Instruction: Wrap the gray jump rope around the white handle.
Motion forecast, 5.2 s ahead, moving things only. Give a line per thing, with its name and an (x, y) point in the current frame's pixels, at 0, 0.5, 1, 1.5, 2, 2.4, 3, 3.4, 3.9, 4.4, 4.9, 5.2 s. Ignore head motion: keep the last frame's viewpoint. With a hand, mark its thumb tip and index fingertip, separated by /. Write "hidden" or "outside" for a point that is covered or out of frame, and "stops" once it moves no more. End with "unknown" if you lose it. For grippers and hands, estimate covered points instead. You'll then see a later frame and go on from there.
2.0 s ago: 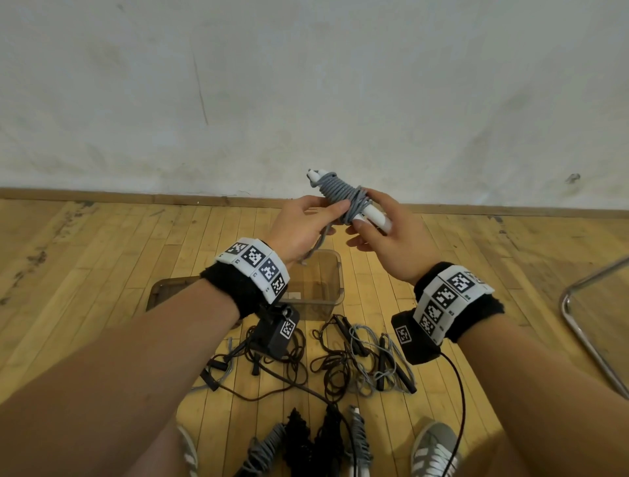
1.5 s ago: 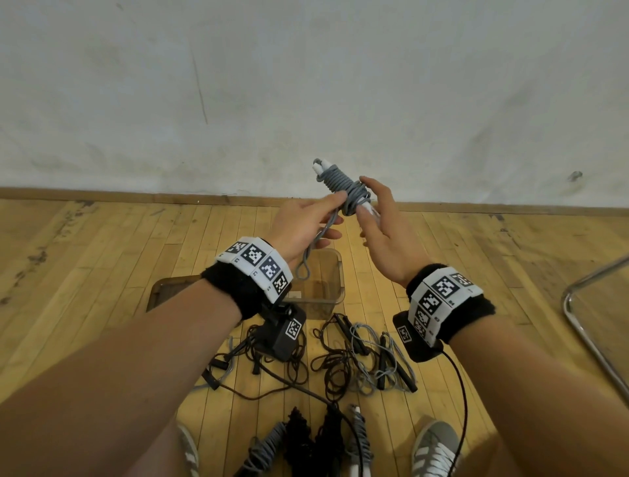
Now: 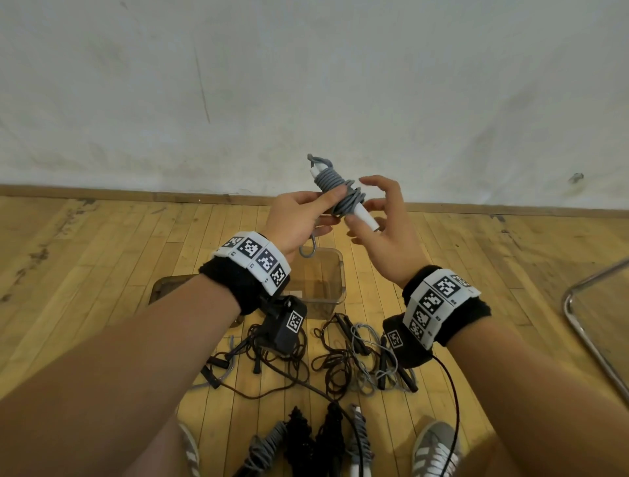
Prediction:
gray jump rope with white handles: (343, 194) (348, 190) (351, 193) (362, 192) (355, 204) (357, 203) (351, 213) (361, 216) (360, 225) stops
left hand: (340, 187)/(337, 198) (342, 189)/(335, 202) (340, 198)/(331, 205) (335, 189)/(340, 202) (347, 192)/(333, 209) (345, 197)/(339, 204) (343, 225)/(341, 221) (351, 232)/(347, 221) (346, 221)/(343, 219) (354, 225)/(349, 214) (347, 221)/(341, 220) (350, 218)/(343, 207)
right hand: (349, 214)/(361, 181) (357, 207)/(362, 181) (351, 215)/(362, 177) (358, 217)/(375, 182) (343, 225)/(353, 189) (351, 214)/(353, 190) (342, 226)/(348, 201) (357, 221)/(362, 208) (353, 226)/(355, 213) (358, 216)/(360, 210) (359, 221)/(360, 211) (361, 222)/(365, 210)

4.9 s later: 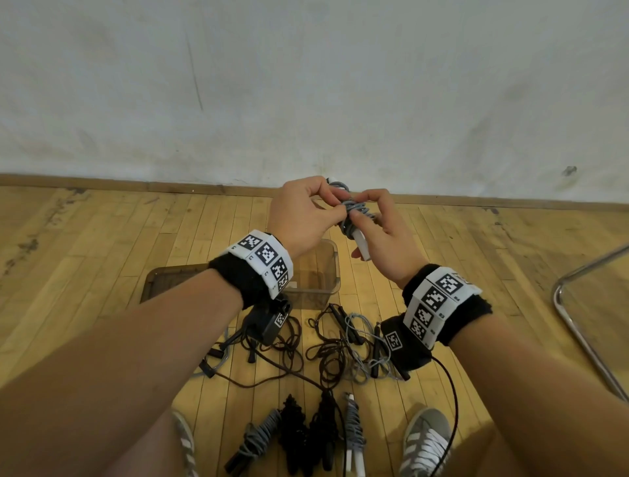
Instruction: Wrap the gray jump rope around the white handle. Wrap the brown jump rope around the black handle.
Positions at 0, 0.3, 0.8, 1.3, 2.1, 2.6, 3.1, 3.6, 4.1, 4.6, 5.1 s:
gray jump rope with white handles: (352, 213) (355, 214) (354, 208) (360, 216) (339, 220) (300, 296) (255, 390) (253, 431) stops
brown jump rope with black handles: (279, 343) (279, 343) (279, 343) (279, 343) (279, 343) (279, 343) (279, 343) (279, 343) (279, 343) (225, 290) (236, 304)
left hand: (341, 210)/(335, 209) (344, 207)/(337, 195) (345, 212)/(336, 201) (332, 200)/(324, 199) (334, 210)/(328, 198) (303, 287)/(293, 277) (253, 374)/(252, 369) (248, 403)/(249, 408) (244, 343)/(253, 339) (241, 336)/(233, 326) (267, 334)/(257, 329)
right hand: (353, 209)/(354, 200) (355, 211)/(359, 198) (356, 207)/(360, 193) (370, 213)/(370, 204) (339, 233)/(346, 199) (298, 301)/(311, 284) (262, 386)/(266, 380) (264, 390)/(266, 386) (257, 349)/(254, 350) (251, 340)/(255, 335) (267, 335)/(264, 341)

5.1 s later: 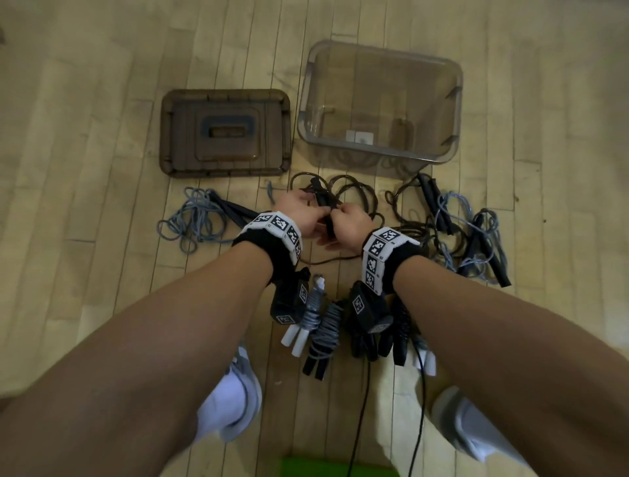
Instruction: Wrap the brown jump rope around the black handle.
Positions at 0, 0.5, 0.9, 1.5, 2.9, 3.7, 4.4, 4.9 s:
left hand: (331, 209)/(317, 199) (403, 185)/(389, 197) outside/(577, 1) outside outside unknown
right hand: (331, 211)/(326, 217) (410, 179)/(390, 197) (621, 18)/(546, 82) outside outside outside outside outside

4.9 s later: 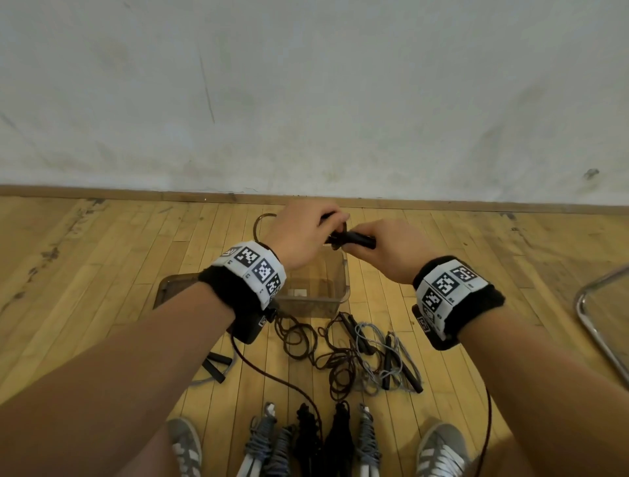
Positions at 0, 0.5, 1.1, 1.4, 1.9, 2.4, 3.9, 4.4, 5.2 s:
brown jump rope with black handles: (349, 238) (347, 199) (361, 201) (343, 205) (341, 202) (357, 193) (346, 198) (349, 192) (335, 195)
left hand: (345, 211)/(341, 229) (318, 177)/(328, 194) (338, 202)/(350, 213) (340, 176)/(342, 206) (322, 178)/(339, 196) (335, 199)/(329, 211) (331, 181)/(343, 205) (333, 204)/(334, 206) (330, 176)/(326, 212)
right hand: (346, 240)/(348, 244) (348, 213)/(344, 220) (359, 207)/(357, 202) (347, 214)/(343, 182) (348, 211)/(343, 191) (362, 205)/(368, 175) (355, 198)/(336, 216) (361, 201)/(350, 191) (348, 215)/(344, 180)

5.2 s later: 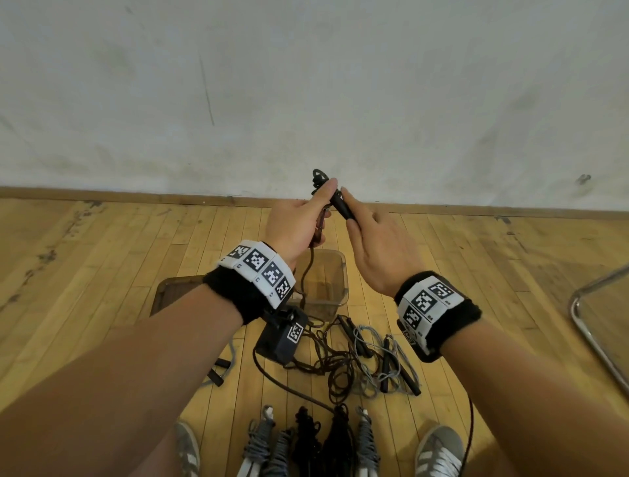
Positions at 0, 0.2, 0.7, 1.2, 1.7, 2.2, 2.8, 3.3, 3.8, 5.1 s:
brown jump rope with black handles: (336, 199) (336, 207) (348, 199) (352, 195) (354, 192) (348, 194) (341, 206) (346, 196) (337, 203) (354, 201)
left hand: (331, 180)/(328, 215) (324, 188)/(328, 214) (340, 199)/(342, 207) (340, 217)/(344, 217) (332, 219)/(345, 226) (337, 192)/(345, 205) (334, 187)/(337, 217) (335, 199)/(337, 206) (330, 180)/(334, 206) (339, 216)/(346, 221)
right hand: (349, 218)/(346, 184) (340, 231)/(342, 188) (352, 216)/(343, 200) (356, 211)/(355, 182) (364, 210)/(364, 178) (361, 214)/(357, 180) (337, 230)/(342, 200) (354, 220)/(354, 186) (351, 227)/(346, 186) (358, 226)/(361, 193)

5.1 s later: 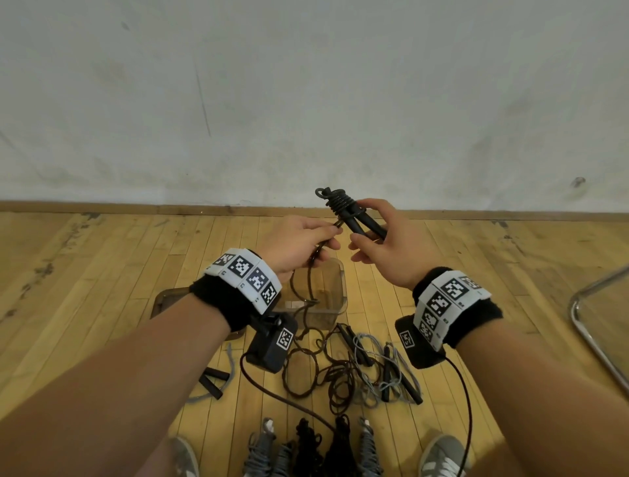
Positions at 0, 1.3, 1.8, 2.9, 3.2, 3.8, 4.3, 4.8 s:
brown jump rope with black handles: (350, 211) (327, 216) (338, 213) (333, 216) (329, 214) (341, 210) (336, 210) (349, 198)
left hand: (335, 227)/(342, 231) (319, 195)/(332, 219) (324, 193)/(339, 214) (328, 193)/(332, 220) (321, 195)/(326, 216) (328, 207)/(332, 218) (325, 196)/(330, 214) (324, 213)/(332, 213)
right hand: (354, 236)/(356, 203) (339, 232)/(344, 195) (340, 229)/(338, 206) (344, 234)/(339, 195) (344, 216)/(337, 197) (345, 226)/(357, 195) (338, 232)/(346, 203) (358, 217)/(358, 187)

